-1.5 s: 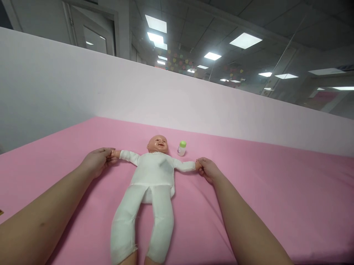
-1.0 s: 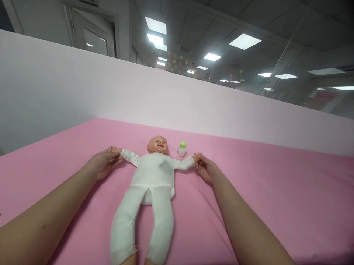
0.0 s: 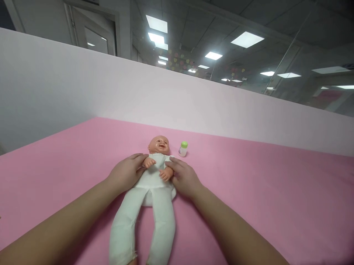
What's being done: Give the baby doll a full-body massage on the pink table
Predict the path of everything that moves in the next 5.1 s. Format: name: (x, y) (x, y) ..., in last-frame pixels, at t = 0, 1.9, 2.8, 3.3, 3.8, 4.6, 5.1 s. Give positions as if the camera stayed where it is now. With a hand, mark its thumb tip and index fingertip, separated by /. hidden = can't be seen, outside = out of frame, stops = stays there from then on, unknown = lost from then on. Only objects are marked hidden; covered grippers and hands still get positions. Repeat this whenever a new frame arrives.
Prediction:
left hand: (147, 164)/(151, 157) (141, 156)/(138, 149) (145, 164)/(149, 156) (127, 156)/(126, 154) (136, 154)/(133, 148) (146, 165)/(150, 157) (128, 153)/(128, 153)
right hand: (174, 175)/(165, 163) (183, 161)/(185, 149) (176, 171)/(171, 161) (191, 161)/(192, 159) (188, 157)/(193, 148) (176, 171)/(170, 162) (192, 159)/(193, 157)

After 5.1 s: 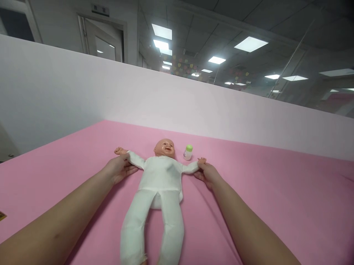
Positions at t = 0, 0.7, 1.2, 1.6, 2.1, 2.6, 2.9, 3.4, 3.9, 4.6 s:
left hand: (134, 156)/(134, 155) (147, 160)/(147, 153) (152, 171)/(159, 163) unknown
right hand: (197, 163)/(198, 160) (186, 167)/(186, 155) (176, 181)/(166, 176) (181, 170)/(179, 159) (197, 166)/(198, 164) (186, 169)/(191, 153) (174, 183)/(165, 177) (174, 182)/(165, 175) (197, 159)/(199, 156) (196, 158)/(203, 149)

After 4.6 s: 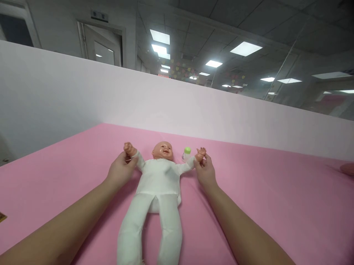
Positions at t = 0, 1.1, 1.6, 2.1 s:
left hand: (138, 157)/(135, 156) (149, 164)/(148, 159) (131, 158)/(129, 158) (135, 157)/(131, 157)
right hand: (195, 161)/(201, 151) (184, 165)/(185, 158) (196, 166)/(197, 164) (197, 162)/(199, 159)

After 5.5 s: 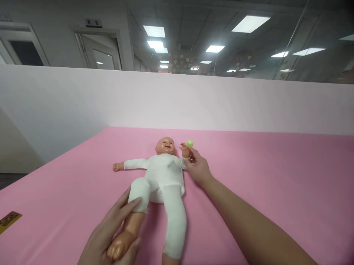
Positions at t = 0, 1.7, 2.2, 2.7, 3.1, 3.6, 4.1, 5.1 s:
right hand: (186, 159)/(187, 146) (196, 157)/(210, 151) (180, 167)/(179, 150) (177, 175)/(165, 168) (184, 163)/(187, 150) unknown

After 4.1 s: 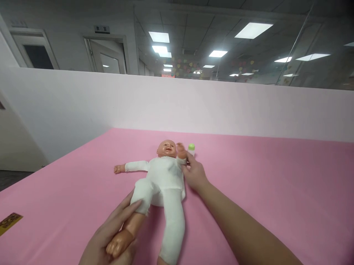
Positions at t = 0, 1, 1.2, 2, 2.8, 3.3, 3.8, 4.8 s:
right hand: (185, 165)/(183, 151) (189, 160)/(189, 158) (198, 160)/(199, 157) (183, 166)/(181, 153) (186, 165)/(184, 157) (197, 162)/(198, 159) (186, 164)/(189, 150) (187, 164)/(186, 152)

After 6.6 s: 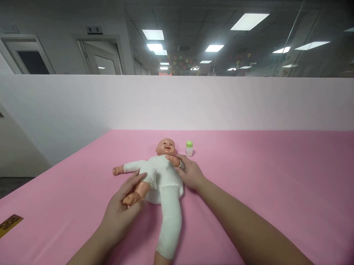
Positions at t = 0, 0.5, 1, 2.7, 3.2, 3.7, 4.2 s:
baby doll in white onesie: (163, 181) (162, 180) (163, 181) (159, 182) (159, 182) (165, 181) (155, 182)
right hand: (177, 167)/(175, 157) (196, 157)/(201, 153) (189, 158)/(195, 144) (205, 159)/(213, 153) (176, 242)/(178, 206) unknown

